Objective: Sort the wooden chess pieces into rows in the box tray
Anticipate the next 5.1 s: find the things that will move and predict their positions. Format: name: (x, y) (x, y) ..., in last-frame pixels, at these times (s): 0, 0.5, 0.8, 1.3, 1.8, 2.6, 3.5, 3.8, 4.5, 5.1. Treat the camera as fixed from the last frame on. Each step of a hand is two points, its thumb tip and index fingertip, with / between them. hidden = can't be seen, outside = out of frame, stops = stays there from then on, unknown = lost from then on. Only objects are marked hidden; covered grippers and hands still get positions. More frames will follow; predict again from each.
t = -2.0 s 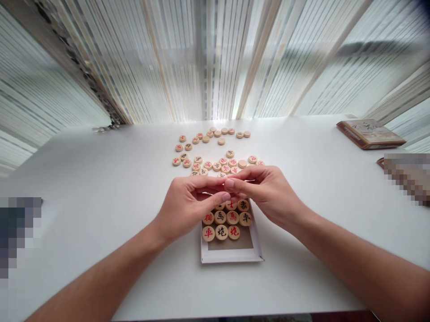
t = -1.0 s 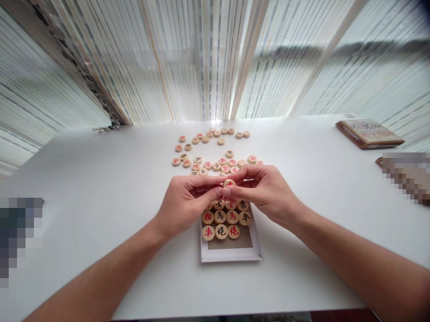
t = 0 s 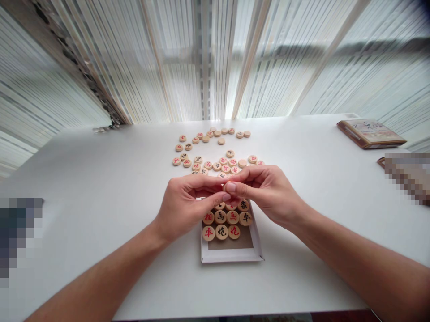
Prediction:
left hand: (233, 198)/(234, 183) (235, 193)/(231, 176) (234, 192)/(229, 176) (234, 190)/(229, 178) (230, 187)/(227, 174) (234, 200)/(229, 175) (234, 199)/(237, 180) (236, 202)/(234, 178) (237, 197)/(236, 185) (227, 189)/(226, 184)
right hand: (225, 196)/(226, 187) (227, 185)/(223, 182) (225, 194)/(222, 179) (224, 192)/(223, 176) (225, 180)/(216, 173) (226, 179)/(226, 193) (225, 183)/(233, 198) (223, 194)/(227, 193) (222, 194)/(232, 198) (223, 190)/(219, 182)

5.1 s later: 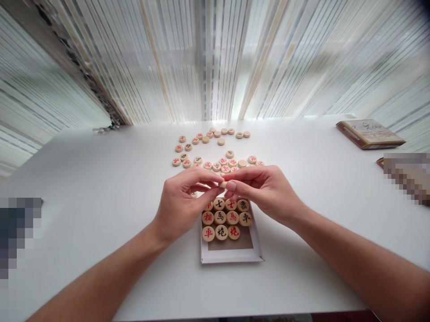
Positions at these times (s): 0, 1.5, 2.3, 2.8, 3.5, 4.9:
wooden chess piece with red 炮 character: (224, 184) (241, 231) (233, 233) stops
left hand: (227, 189)/(226, 185) (221, 188)/(225, 189) (220, 188)/(224, 188) (221, 189)/(225, 188) (221, 188)/(224, 189) (201, 169)/(205, 177)
right hand: (223, 191)/(219, 182) (244, 235)/(238, 233) (239, 239)/(233, 238) (244, 238)/(238, 237) (237, 238)/(232, 228) (252, 162)/(256, 177)

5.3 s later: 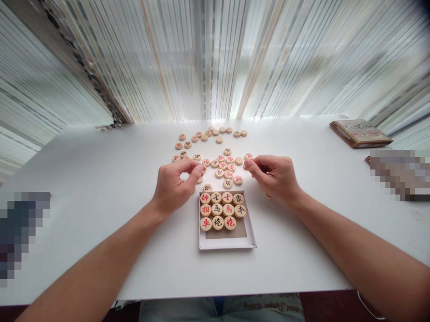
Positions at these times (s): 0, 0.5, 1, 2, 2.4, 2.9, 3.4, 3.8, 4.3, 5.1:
wooden chess piece with black 卒 character: (263, 180) (263, 180) (263, 180) (263, 180) (263, 180) (263, 180) (263, 180) (263, 180) (263, 180) (232, 189)
left hand: (201, 167)/(204, 174) (202, 167)/(205, 175) (202, 167)/(205, 175) (202, 167)/(205, 174) (195, 161)/(199, 168) (190, 158)/(193, 159) (198, 166)/(201, 169) (199, 167)/(202, 170) (199, 167)/(202, 170) (225, 187)/(227, 193)
right hand: (246, 162)/(255, 178) (246, 162)/(254, 179) (246, 162)/(253, 178) (244, 161)/(253, 178) (254, 150)/(251, 168) (272, 137)/(262, 152) (260, 149)/(258, 156) (265, 175)/(269, 176) (264, 184)/(267, 181) (228, 199)/(228, 187)

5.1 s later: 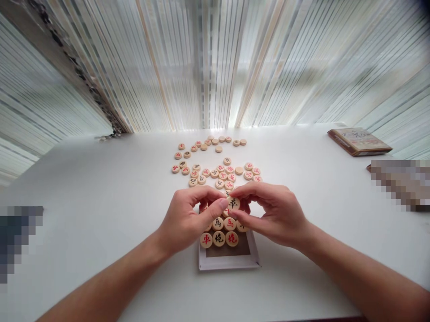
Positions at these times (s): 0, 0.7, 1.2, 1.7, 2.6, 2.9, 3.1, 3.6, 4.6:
left hand: (227, 201)/(228, 206) (231, 205)/(234, 201) (231, 198)/(233, 196) (235, 203)/(233, 193) (237, 214)/(234, 198) (233, 212)/(237, 202) (233, 213)/(241, 204) (231, 212)/(238, 199) (233, 206)/(234, 195)
right hand: (230, 213)/(230, 201) (231, 213)/(231, 198) (232, 202)/(226, 188) (230, 217)/(225, 187) (233, 202)/(230, 202) (233, 219)/(233, 201) (232, 214)/(234, 202) (235, 220)/(226, 192) (235, 209)/(226, 188)

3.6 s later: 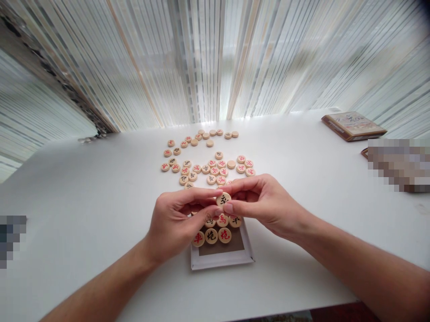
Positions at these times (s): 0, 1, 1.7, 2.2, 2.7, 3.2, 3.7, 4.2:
wooden chess piece with black 卒 character: (224, 200) (221, 195) (218, 192) (218, 194) (219, 196) (224, 205) (223, 206) (220, 198)
left hand: (221, 209)/(226, 196) (222, 203)/(222, 191) (217, 200)/(216, 187) (219, 199)/(218, 189) (221, 206)/(220, 188) (224, 211)/(229, 197) (227, 219)/(234, 199) (225, 211)/(228, 190)
right hand: (222, 219)/(212, 189) (222, 207)/(213, 185) (219, 205)/(218, 184) (218, 215)/(214, 187) (217, 202)/(216, 210) (214, 224)/(220, 211) (221, 201)/(227, 217) (221, 206)/(211, 191)

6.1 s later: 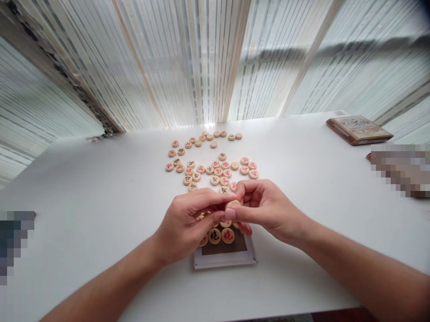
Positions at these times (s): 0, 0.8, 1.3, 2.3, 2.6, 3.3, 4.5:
wooden chess piece with black 卒 character: (233, 207) (229, 199) (224, 198) (226, 200) (231, 201) (243, 244) (239, 237)
left hand: (230, 213)/(241, 199) (228, 209)/(236, 192) (217, 202)/(223, 196) (214, 195)/(219, 195) stops
right hand: (225, 224)/(238, 209) (224, 220)/(233, 206) (223, 215)/(218, 192) (227, 207)/(225, 199) (230, 209)/(232, 201) (246, 248)/(244, 244) (246, 242)/(243, 243)

